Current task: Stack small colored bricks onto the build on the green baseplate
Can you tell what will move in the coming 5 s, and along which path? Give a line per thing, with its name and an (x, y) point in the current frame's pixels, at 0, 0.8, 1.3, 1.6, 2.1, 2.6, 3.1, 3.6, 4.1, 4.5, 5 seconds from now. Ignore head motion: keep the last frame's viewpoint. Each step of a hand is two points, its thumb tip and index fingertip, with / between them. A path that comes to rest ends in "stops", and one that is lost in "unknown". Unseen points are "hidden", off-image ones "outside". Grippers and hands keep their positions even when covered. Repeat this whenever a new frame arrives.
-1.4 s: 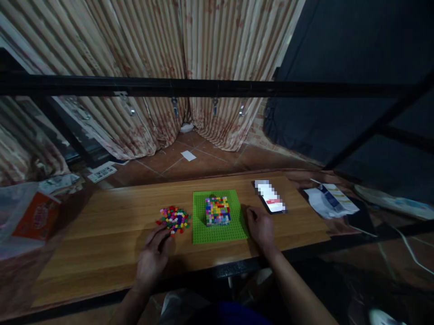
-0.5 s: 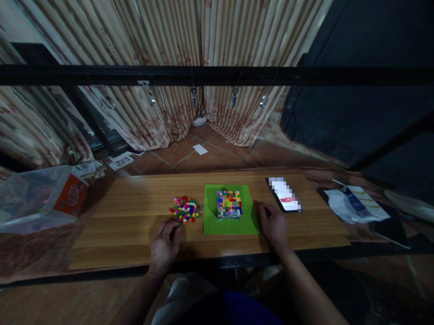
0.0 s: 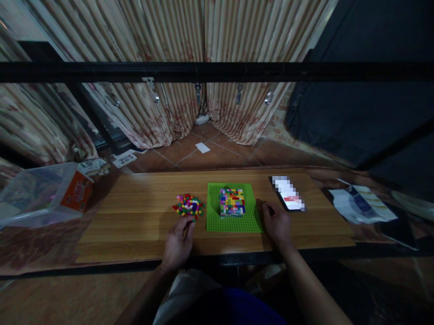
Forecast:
small green brick: (193, 218) (225, 203) (226, 203) (225, 202) hidden hidden hidden hidden hidden hidden hidden
left hand: (192, 224)/(195, 220) (223, 205)/(228, 203) (224, 204)/(227, 204) (223, 204)/(225, 204) (225, 205)/(226, 208) (225, 205)/(227, 200) (223, 202)/(226, 196) (224, 203)/(227, 195) (225, 203)/(226, 196) (169, 213)/(177, 201) (173, 211)/(177, 210)

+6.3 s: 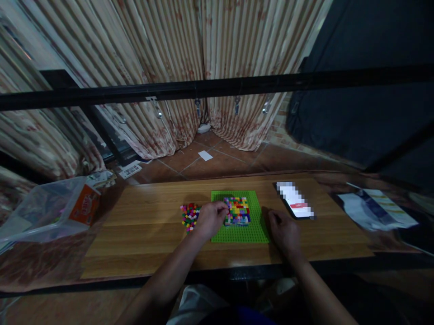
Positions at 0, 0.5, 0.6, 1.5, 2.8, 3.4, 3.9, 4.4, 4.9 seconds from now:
small red brick: hidden hidden hidden hidden hidden hidden hidden (189, 208) (210, 210)
left hand: (226, 211)/(231, 214) (227, 209)/(231, 211) (226, 211)/(232, 209) (226, 213)/(230, 213) (224, 207)/(226, 206) (230, 211)/(228, 209) (186, 204)/(192, 198) (188, 208)/(193, 209) (208, 212)/(212, 210)

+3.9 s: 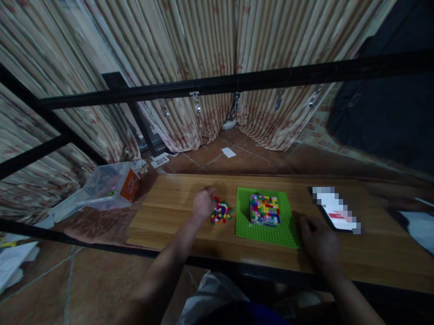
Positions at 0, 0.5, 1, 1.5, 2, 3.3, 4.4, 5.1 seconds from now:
small red brick: hidden (214, 199) (235, 204) (252, 205) (255, 207) (254, 203) hidden hidden
left hand: (211, 195)/(217, 191) (213, 199)/(217, 200) (234, 205)/(237, 204) (252, 208)/(252, 204) (255, 209)/(252, 203) (254, 203)/(254, 203) (217, 223)/(220, 220) (234, 222)/(234, 218)

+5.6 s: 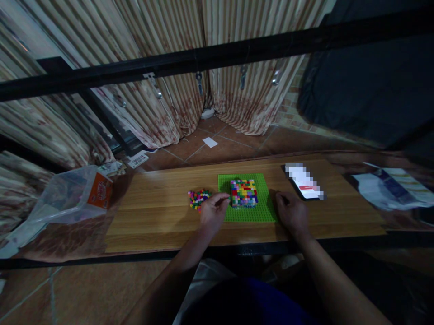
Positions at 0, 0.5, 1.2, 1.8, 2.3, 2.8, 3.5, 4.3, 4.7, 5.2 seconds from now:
green baseplate with colorful brick build: (245, 197) (245, 197) (245, 197) (245, 197) (247, 199) (255, 203) stops
left hand: (228, 201)/(231, 197) (233, 197)/(235, 195) (232, 198)/(236, 199) (230, 200)/(234, 196) (251, 207)/(232, 183) (240, 203)/(245, 183) (213, 200)/(215, 200) (235, 191)/(240, 189) (237, 190)/(241, 188) (238, 189)/(240, 188)
right hand: (278, 195)/(275, 195) (278, 195)/(276, 196) (278, 195)/(276, 196) (277, 195)/(275, 195) (275, 199)/(272, 197) (278, 227)/(272, 217) (277, 217)/(277, 213) (274, 200)/(275, 198) stops

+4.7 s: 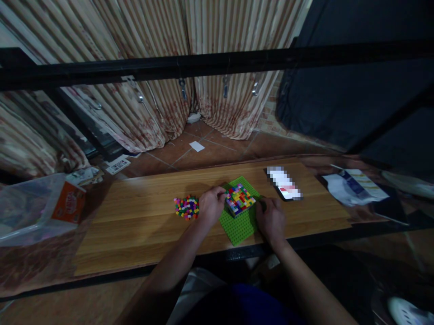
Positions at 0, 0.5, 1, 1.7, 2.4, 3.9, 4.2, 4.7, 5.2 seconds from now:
left hand: (224, 195)/(227, 193) (225, 194)/(227, 192) (225, 194)/(228, 195) (221, 191)/(226, 192) (227, 191)/(229, 194) (200, 216)/(201, 216) (205, 212)/(206, 212) (221, 194)/(224, 191) (224, 194)/(225, 193)

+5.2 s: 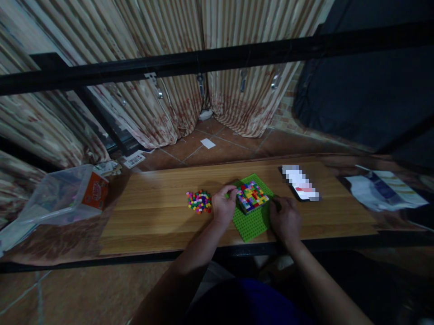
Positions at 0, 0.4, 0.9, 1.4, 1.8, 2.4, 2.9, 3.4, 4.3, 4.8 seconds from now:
left hand: (236, 190)/(238, 189) (236, 191)/(238, 190) (235, 192)/(239, 192) (217, 194)/(221, 186) (201, 207)/(206, 203) (206, 209)/(211, 207) (207, 211)/(211, 206) (217, 199)/(220, 199) (237, 190)/(241, 187) (239, 189)/(242, 182)
right hand: (273, 203)/(273, 200) (273, 203)/(273, 200) (272, 203)/(273, 200) (266, 217)/(268, 210) (261, 214)/(264, 207) stops

